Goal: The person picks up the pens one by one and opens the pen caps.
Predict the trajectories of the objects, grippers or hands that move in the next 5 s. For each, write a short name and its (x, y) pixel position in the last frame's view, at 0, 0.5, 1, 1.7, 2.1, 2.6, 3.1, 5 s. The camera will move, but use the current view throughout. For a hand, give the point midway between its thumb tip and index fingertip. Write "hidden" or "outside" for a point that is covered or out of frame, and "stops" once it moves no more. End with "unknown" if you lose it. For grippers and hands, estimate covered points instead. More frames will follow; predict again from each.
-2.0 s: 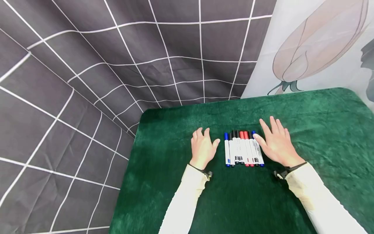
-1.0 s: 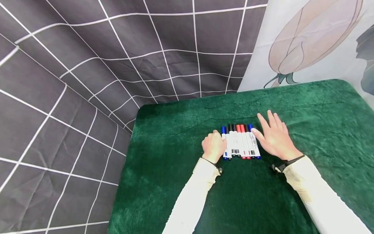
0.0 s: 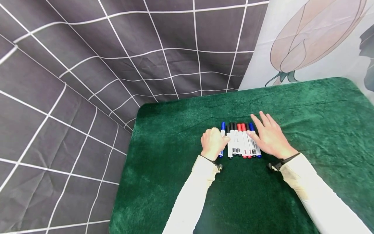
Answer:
white marker with blue end: (222, 142) (224, 132) (225, 130) (228, 130) (229, 131) (232, 131) (236, 131) hidden
blue marker cap: (223, 126) (229, 121) (234, 122) (241, 128) (243, 130) (244, 129) (245, 130) hidden
left hand: (226, 139) (227, 133) (228, 129) (232, 129) (235, 130) (236, 132) (240, 131) unknown
right hand: (254, 123) (249, 122) (249, 121) (242, 128) (244, 131) stops

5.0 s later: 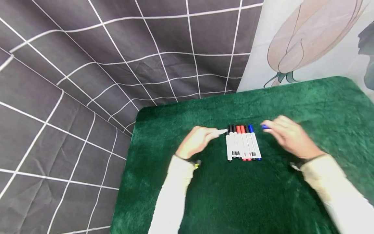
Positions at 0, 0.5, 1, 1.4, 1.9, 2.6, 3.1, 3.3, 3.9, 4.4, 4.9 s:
white marker with blue end: hidden (215, 130) (206, 126) (199, 127) (191, 130) (179, 135) (177, 137) stops
blue marker cap: hidden (266, 128) (268, 127) (280, 127) (294, 120) (304, 116) (308, 116) (309, 116) (305, 117) stops

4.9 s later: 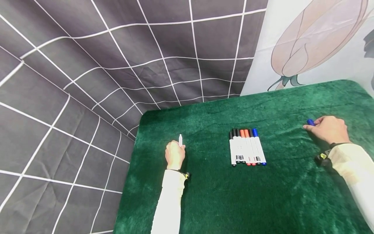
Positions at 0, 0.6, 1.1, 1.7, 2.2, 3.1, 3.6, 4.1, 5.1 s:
white marker with black end: (233, 151) (233, 151) (233, 151) (233, 151) (233, 151) (232, 152) (229, 152) (228, 149) (233, 139)
black marker cap: (230, 135) (230, 135) (230, 135) (230, 135) (230, 135) (230, 136) (228, 135) (232, 132) (243, 130)
left hand: (184, 147) (188, 136) (200, 135) (218, 141) (229, 145) (233, 149) (232, 151) (232, 145) (236, 140)
right hand: (317, 126) (318, 125) (312, 119) (299, 120) (289, 121) (277, 124) (267, 127) (262, 127) (246, 130)

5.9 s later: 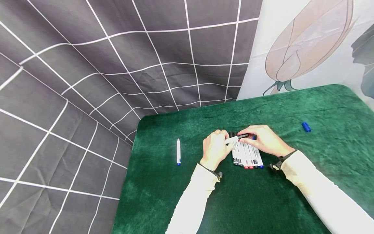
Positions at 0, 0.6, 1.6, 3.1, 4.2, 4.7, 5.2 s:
left hand: (232, 142) (237, 140) (243, 138) (242, 142) (241, 145) stops

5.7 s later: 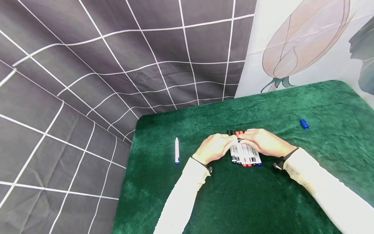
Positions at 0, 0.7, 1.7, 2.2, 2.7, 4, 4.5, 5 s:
white marker with black end: (234, 140) (235, 141) (214, 138) (216, 138) (213, 136) (189, 138) (186, 140) (182, 142)
black marker cap: (240, 140) (241, 142) hidden (254, 137) (263, 135) (284, 125) (292, 124) (300, 123)
left hand: (239, 142) (241, 145) (225, 140) (222, 141) (218, 138) (189, 140) (186, 144) (183, 146)

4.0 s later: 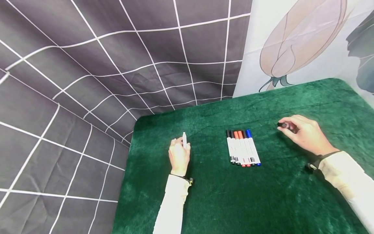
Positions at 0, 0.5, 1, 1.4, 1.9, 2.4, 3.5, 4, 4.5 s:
white marker with black end: (185, 141) (182, 143) (179, 144) stops
black marker cap: (282, 125) (290, 123) (298, 122) (307, 119) (313, 118) (315, 117) (308, 120) stops
left hand: (188, 141) (185, 145) (181, 147) (180, 148) (179, 148) (179, 147) (182, 145) (191, 143) (205, 140)
right hand: (284, 126) (292, 124) (300, 123) (308, 120) (320, 119) (323, 120) (318, 122) (317, 121) (319, 118)

